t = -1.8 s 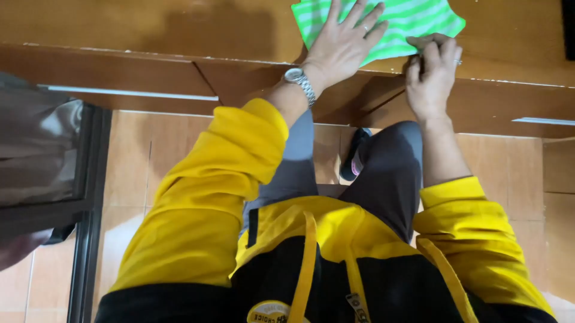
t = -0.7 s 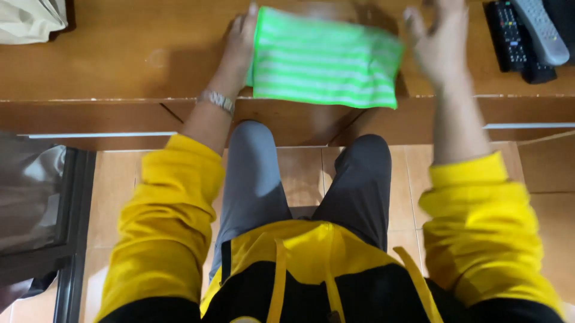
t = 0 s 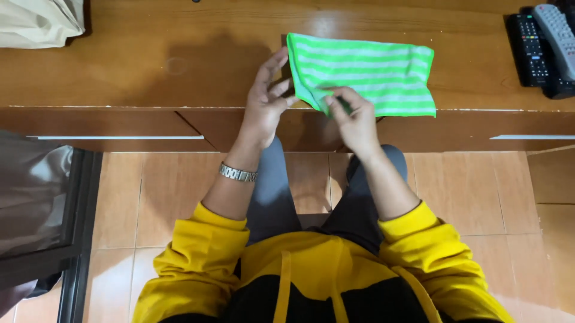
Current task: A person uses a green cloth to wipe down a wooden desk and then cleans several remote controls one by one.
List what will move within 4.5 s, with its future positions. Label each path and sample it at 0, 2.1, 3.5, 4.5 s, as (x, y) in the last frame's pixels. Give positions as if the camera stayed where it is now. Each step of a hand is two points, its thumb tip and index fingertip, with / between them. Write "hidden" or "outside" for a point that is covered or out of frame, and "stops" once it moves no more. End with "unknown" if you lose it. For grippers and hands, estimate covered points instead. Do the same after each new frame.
green and white striped cloth: (361, 76) (404, 60) (340, 36) (460, 49)
left hand: (284, 99)/(285, 52) (329, 73)/(332, 49) (314, 51)/(305, 2) (290, 24)/outside
right hand: (327, 97)/(325, 96) (457, 85)/(445, 79) (378, 23)/(389, 8) (431, 41)/(442, 21)

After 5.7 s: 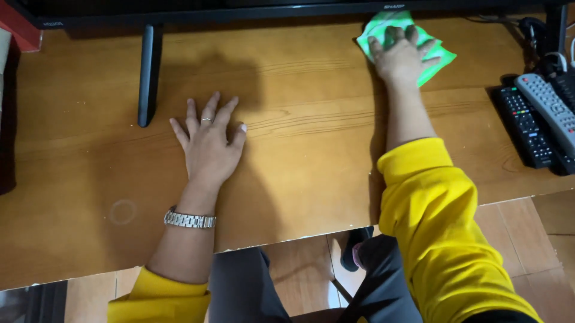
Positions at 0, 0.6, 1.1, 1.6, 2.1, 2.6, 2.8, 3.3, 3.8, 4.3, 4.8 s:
green and white striped cloth: (402, 47) (276, 97) (312, 69) (434, 47) (247, 95) (383, 56) (435, 70) (296, 187) (476, 160) (323, 147) (415, 154)
left hand: (242, 127)/(237, 100) (237, 122)/(224, 89) (252, 91)/(241, 66) (264, 96)/(249, 69) (243, 64)/(219, 29) (251, 75)/(240, 53) (254, 84)/(246, 58) (265, 89)/(256, 63) (266, 98)/(259, 69) (267, 98)/(262, 72) (269, 100)/(266, 74)
right hand: (369, 37)/(391, 26) (259, 119)/(257, 81) (298, 89)/(297, 62) (401, 33)/(423, 21) (233, 107)/(237, 71) (370, 56)/(377, 38) (423, 77)/(432, 44) (284, 199)/(276, 169) (447, 158)/(466, 136) (303, 162)/(315, 130) (389, 162)/(401, 134)

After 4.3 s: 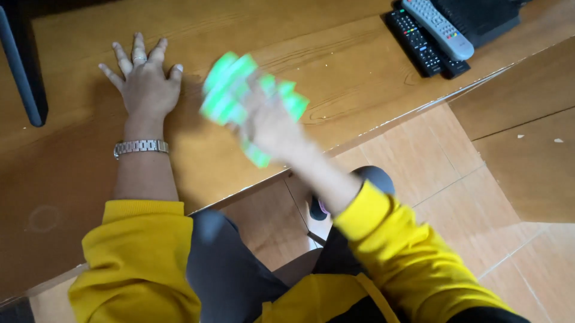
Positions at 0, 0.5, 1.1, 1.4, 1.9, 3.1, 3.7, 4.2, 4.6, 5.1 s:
green and white striped cloth: (249, 103) (334, 89) (347, 70) (241, 77) (339, 0) (217, 55) (384, 80) (232, 135) (282, 114) (363, 81)
left hand: (180, 67)/(166, 41) (181, 68)/(170, 41) (182, 69)/(172, 46) (182, 71)/(173, 46) (183, 74)/(175, 47) (149, 45)/(124, 17) (178, 76)/(160, 50) (106, 67)/(103, 47) (110, 70)/(105, 49) (130, 68)/(133, 75)
right hand: (234, 123)/(236, 89) (315, 103)/(318, 74) (324, 76)/(337, 51) (224, 91)/(222, 59) outside (197, 71)/(194, 39) (362, 78)/(373, 57) (214, 158)/(214, 118) (262, 132)/(266, 99) (335, 83)/(352, 58)

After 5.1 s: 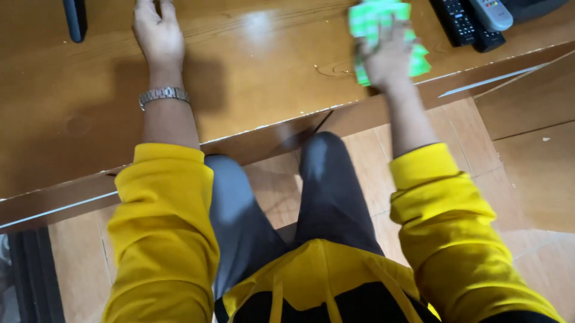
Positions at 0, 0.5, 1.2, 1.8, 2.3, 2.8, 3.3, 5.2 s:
green and white striped cloth: (386, 41) (242, 82) outside outside (176, 54) (175, 65) (25, 94) (57, 79)
left hand: outside/(163, 6) (190, 38)/(183, 9) (186, 39)/(183, 15) (157, 17)/outside (135, 14)/outside (227, 62)/(202, 30) (71, 84)/(32, 67) (60, 73)/(54, 91)
right hand: (358, 40)/(379, 16) (226, 101)/(216, 70) outside outside (184, 54)/(166, 42) (285, 15)/(272, 14) (238, 64)/(229, 42) (235, 68)/(226, 39)

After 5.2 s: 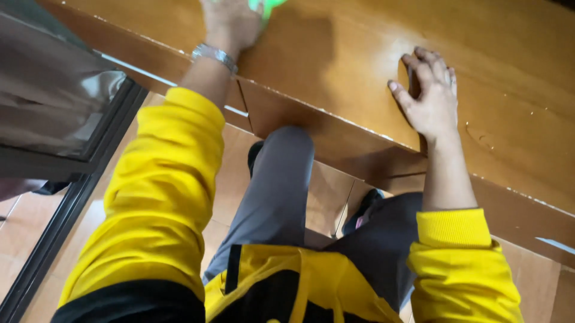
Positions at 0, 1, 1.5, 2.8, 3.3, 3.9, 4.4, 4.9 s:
green and white striped cloth: (256, 4) (298, 8) (396, 54) (427, 50) (515, 131) (409, 102) (537, 141) (342, 32)
left hand: (263, 2)/(245, 11) (317, 16)/(299, 5) (410, 85)/(414, 47) (317, 5)/outside (343, 33)/outside (341, 32)/outside (341, 34)/outside (312, 23)/outside
right hand: (393, 85)/(404, 59) (396, 85)/(405, 60) (445, 67)/(446, 52) (412, 64)/(421, 34) (492, 135)/(516, 108) (385, 113)/(403, 84) (507, 126)/(539, 116) (320, 39)/(326, 10)

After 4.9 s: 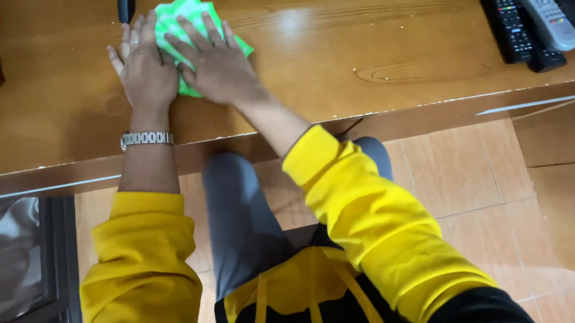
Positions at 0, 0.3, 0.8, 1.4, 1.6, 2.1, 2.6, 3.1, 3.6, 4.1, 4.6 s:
green and white striped cloth: (198, 45) (317, 6) outside outside (179, 1) (235, 62) (398, 35) (332, 48) (313, 92) (427, 43) (260, 67)
left hand: (161, 55)/(154, 12) (169, 51)/(157, 21) (193, 47)/(161, 14) (193, 42)/(157, 8) (175, 28)/outside (187, 42)/(157, 16) (186, 45)/(157, 17) (186, 44)/(158, 16) (186, 43)/(157, 14) (187, 44)/(158, 16) (218, 39)/(205, 10)
right hand: (180, 64)/(168, 33) (300, 5)/(314, 10) outside outside (163, 27)/outside (223, 85)/(210, 52) (376, 44)/(383, 14) (313, 65)/(319, 32) (308, 115)/(298, 85) (393, 56)/(413, 26) (249, 88)/(241, 54)

